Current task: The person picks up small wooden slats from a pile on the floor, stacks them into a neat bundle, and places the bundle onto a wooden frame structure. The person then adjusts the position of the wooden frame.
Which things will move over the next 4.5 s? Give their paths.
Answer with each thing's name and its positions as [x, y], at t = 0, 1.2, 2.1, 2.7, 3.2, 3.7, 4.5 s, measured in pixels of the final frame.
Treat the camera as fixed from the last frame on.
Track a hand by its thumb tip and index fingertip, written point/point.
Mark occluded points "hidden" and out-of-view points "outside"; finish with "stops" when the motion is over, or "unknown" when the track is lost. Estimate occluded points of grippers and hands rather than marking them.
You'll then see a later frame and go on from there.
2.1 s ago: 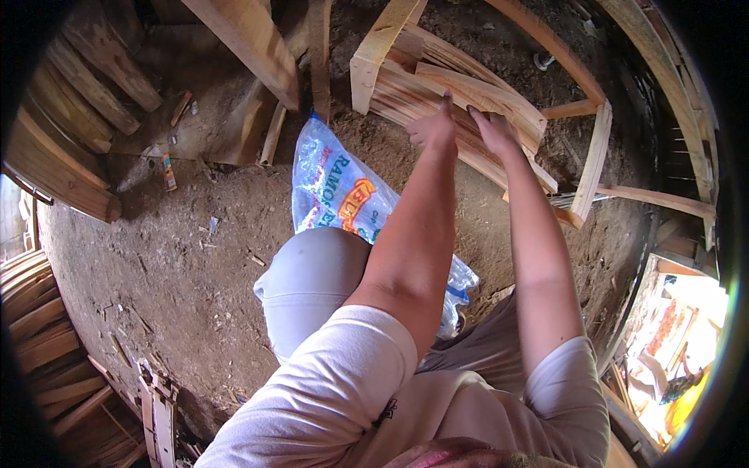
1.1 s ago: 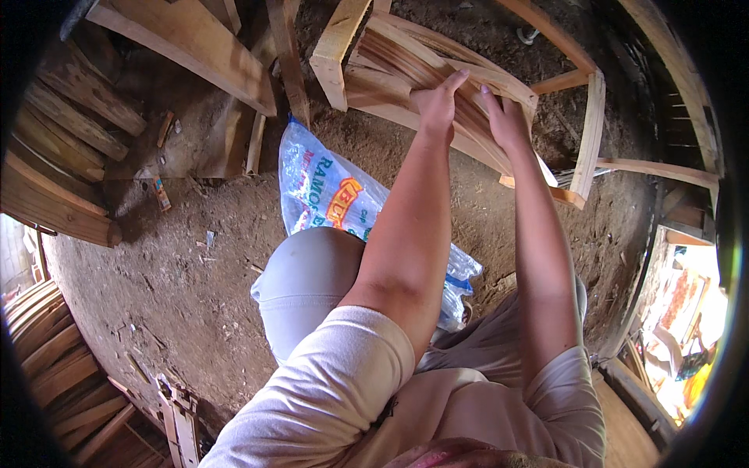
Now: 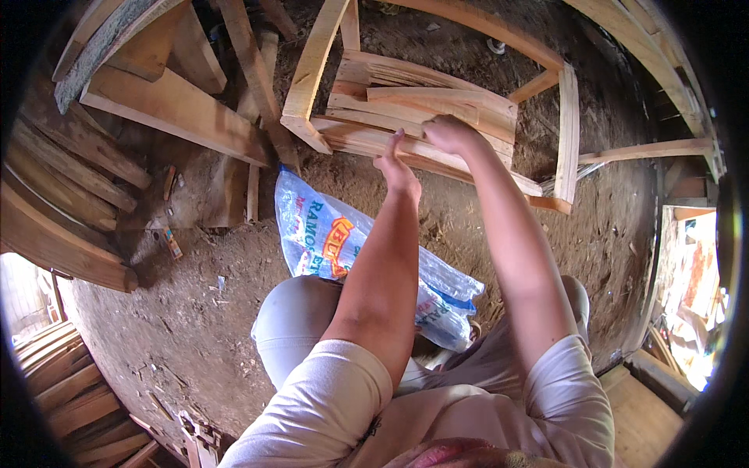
left hand: [398, 132]/[391, 131] [408, 135]/[384, 150] [415, 132]/[388, 153] [403, 121]/[379, 148] [403, 125]/[376, 152] [410, 126]/[381, 160] [406, 123]/[386, 147]
right hand: [420, 131]/[422, 128] [359, 93]/[355, 83] [398, 97]/[395, 86] [495, 149]/[466, 145] [360, 52]/[316, 88] [388, 5]/[365, 10] [439, 165]/[465, 140]

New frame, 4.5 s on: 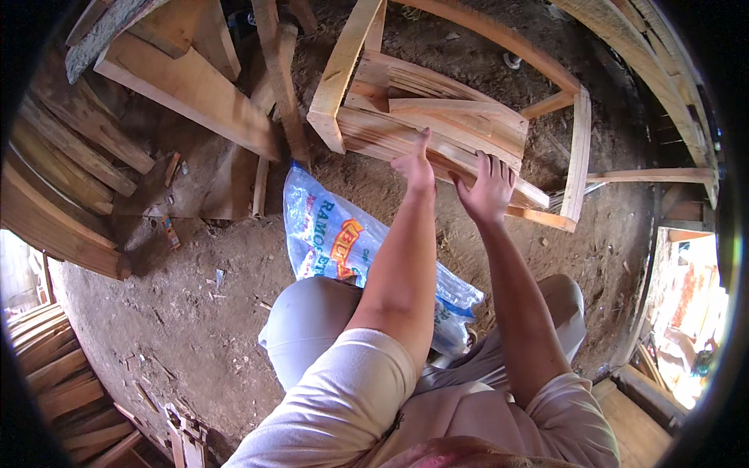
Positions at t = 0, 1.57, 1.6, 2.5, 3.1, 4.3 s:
bundle of thin wooden slats: [439, 150] [448, 131] [448, 131] [453, 150] stops
wooden frame structure: [459, 99] [459, 99] [459, 99] [482, 106] [469, 107] [471, 115]
left hand: [426, 130]/[402, 152] [427, 100]/[415, 104] [427, 101]/[417, 105] [383, 46]/[343, 38] [350, 63]/[330, 67] [348, 71]/[325, 77]
right hand: [455, 175]/[483, 154] [465, 145]/[481, 125] [465, 146]/[481, 125] [539, 153]/[568, 131] [551, 163]/[556, 170] [553, 169]/[553, 171]

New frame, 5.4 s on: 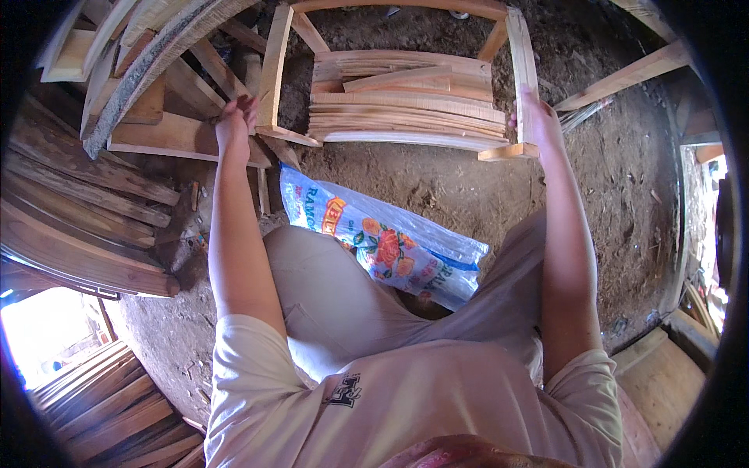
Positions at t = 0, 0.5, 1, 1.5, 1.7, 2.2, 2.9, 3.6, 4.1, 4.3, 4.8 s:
wooden frame structure: [404, 76] [401, 76] [413, 88] [426, 116] [428, 126] [424, 132] [423, 133] [420, 102] [404, 97] stops
left hand: [244, 108]/[248, 99] [294, 141]/[292, 133] [293, 141]/[289, 132] [288, 147]/[280, 146] [287, 158]/[279, 155] [279, 161]/[279, 147] [268, 121]/[267, 127] [304, 92]/[282, 80] [303, 109]/[276, 95] [301, 109]/[275, 94] [304, 103]/[279, 90]
right hand: [518, 99]/[517, 101] [502, 160]/[502, 139] [544, 134]/[540, 121] [579, 141]/[574, 130] [586, 143]/[580, 132] [586, 141]/[581, 132] [582, 110]/[578, 109] [546, 82]/[566, 58] [445, 154]/[406, 102] [438, 150]/[396, 105] [425, 137]/[416, 103]

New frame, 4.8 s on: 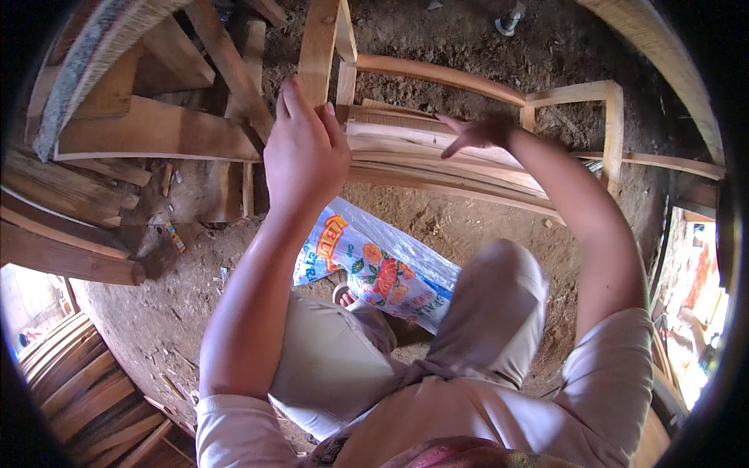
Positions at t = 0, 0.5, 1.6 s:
left hand: [327, 107]/[295, 81] [323, 122]/[291, 94] [329, 109]/[299, 84]

